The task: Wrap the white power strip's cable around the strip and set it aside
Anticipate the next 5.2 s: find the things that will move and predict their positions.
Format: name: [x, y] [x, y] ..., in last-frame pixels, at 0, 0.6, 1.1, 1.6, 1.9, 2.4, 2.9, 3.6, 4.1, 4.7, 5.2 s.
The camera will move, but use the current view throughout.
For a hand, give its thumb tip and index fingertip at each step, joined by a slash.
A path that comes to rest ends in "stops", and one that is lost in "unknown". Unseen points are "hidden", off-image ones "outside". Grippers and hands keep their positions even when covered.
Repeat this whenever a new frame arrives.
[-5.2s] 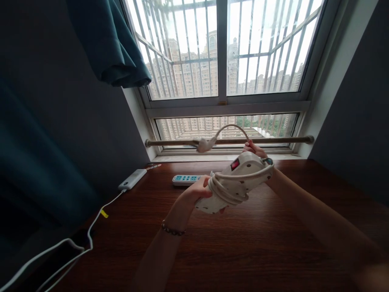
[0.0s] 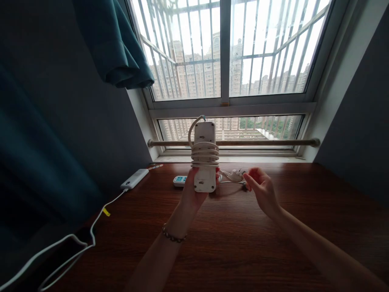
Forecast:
white power strip with red switch and cable: [205, 157] [206, 161] [213, 167] [207, 163] [217, 165] [218, 168] [212, 164] [210, 163] [207, 160] [213, 169] [215, 168]
right hand: [242, 174]/[246, 179] [234, 163]/[232, 164] [229, 173]/[225, 159] [224, 175]/[225, 156] [239, 165]/[233, 163] [230, 177]/[227, 161] [224, 178]/[227, 161] [221, 180]/[224, 165] [223, 178]/[226, 165] [223, 180]/[226, 172] [228, 182]/[231, 174]

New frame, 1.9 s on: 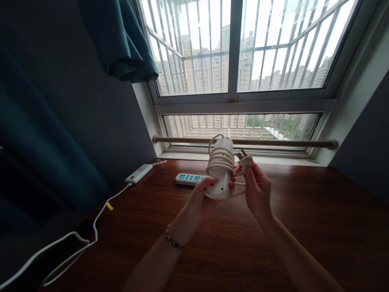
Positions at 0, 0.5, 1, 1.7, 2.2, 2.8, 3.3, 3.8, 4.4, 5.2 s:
white power strip with red switch and cable: [221, 166] [221, 170] [215, 166] [213, 164] [210, 161] [216, 170] [218, 169] [213, 157] [212, 165] [218, 168]
left hand: [219, 179]/[229, 174] [220, 180]/[227, 178] [222, 178]/[222, 172] [221, 178]/[216, 169] [221, 181]/[210, 174] [220, 184]/[215, 177] [224, 184]/[218, 180] [221, 179]/[211, 169] [205, 169]/[214, 171] [220, 180]/[212, 174]
right hand: [245, 168]/[239, 165] [235, 182]/[232, 164] [228, 182]/[232, 164] [224, 184]/[229, 168] [227, 182]/[231, 168] [226, 184]/[230, 174] [232, 186]/[235, 177] [229, 181]/[231, 175] [230, 192]/[227, 179] [226, 196]/[225, 191]

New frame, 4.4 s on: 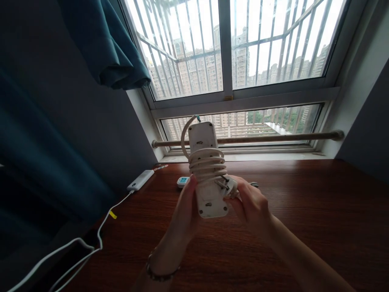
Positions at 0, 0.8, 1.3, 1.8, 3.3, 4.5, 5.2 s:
white power strip with red switch and cable: [207, 169] [215, 171] [217, 172] [215, 166] [215, 171] [212, 175] [214, 176]
left hand: [200, 173]/[211, 174] [217, 184]/[209, 178] [220, 187]/[212, 179] unknown
right hand: [227, 197]/[223, 183] [224, 201]/[224, 195] [232, 205]/[227, 195] [224, 188]/[223, 183] [230, 180]/[227, 178] [216, 207]/[220, 202] [220, 195]/[227, 194]

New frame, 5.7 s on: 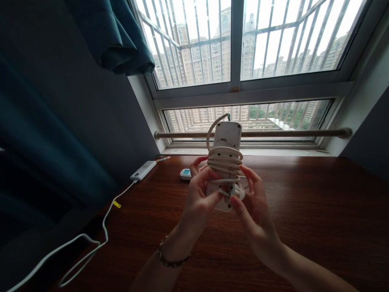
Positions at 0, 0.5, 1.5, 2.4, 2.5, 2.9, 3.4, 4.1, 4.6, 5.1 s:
white power strip with red switch and cable: [226, 165] [215, 160] [221, 160] [227, 156] [225, 157] [226, 158] [220, 159] [218, 166] [218, 165] [219, 161]
left hand: [231, 185]/[222, 186] [224, 182]/[218, 181] [227, 183]/[225, 183] [228, 181]/[222, 175] [228, 181]/[222, 177] [230, 181]/[228, 184] [227, 174]/[222, 175] [223, 173]/[221, 177] [221, 169]/[221, 173] [218, 169]/[199, 156]
right hand: [234, 195]/[241, 167] [227, 198]/[221, 175] [231, 193]/[229, 177] [236, 194]/[230, 178] [236, 196]/[230, 179] [238, 195]/[234, 177] [232, 181]/[234, 161] [231, 176]/[231, 163] [231, 173]/[231, 161] [234, 172]/[237, 158]

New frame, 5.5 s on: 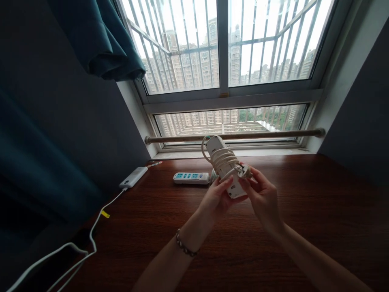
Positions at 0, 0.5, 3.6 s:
white power strip with red switch and cable: [226, 165] [256, 175] [254, 181]
left hand: [233, 177]/[234, 171] [233, 187]/[244, 184] [261, 204]/[250, 184]
right hand: [239, 179]/[241, 165] [297, 170]/[281, 172] [258, 208]/[254, 205]

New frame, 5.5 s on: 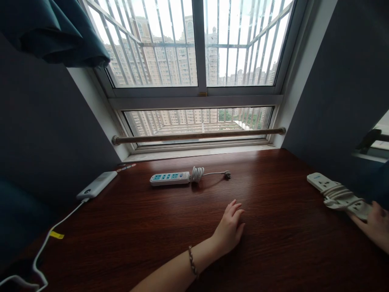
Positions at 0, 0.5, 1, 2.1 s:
white power strip with red switch and cable: hidden [341, 196] [323, 184] [323, 184]
left hand: [242, 225]/[247, 214] [242, 226]/[247, 214] [238, 217]/[240, 203] [196, 182]/[192, 173]

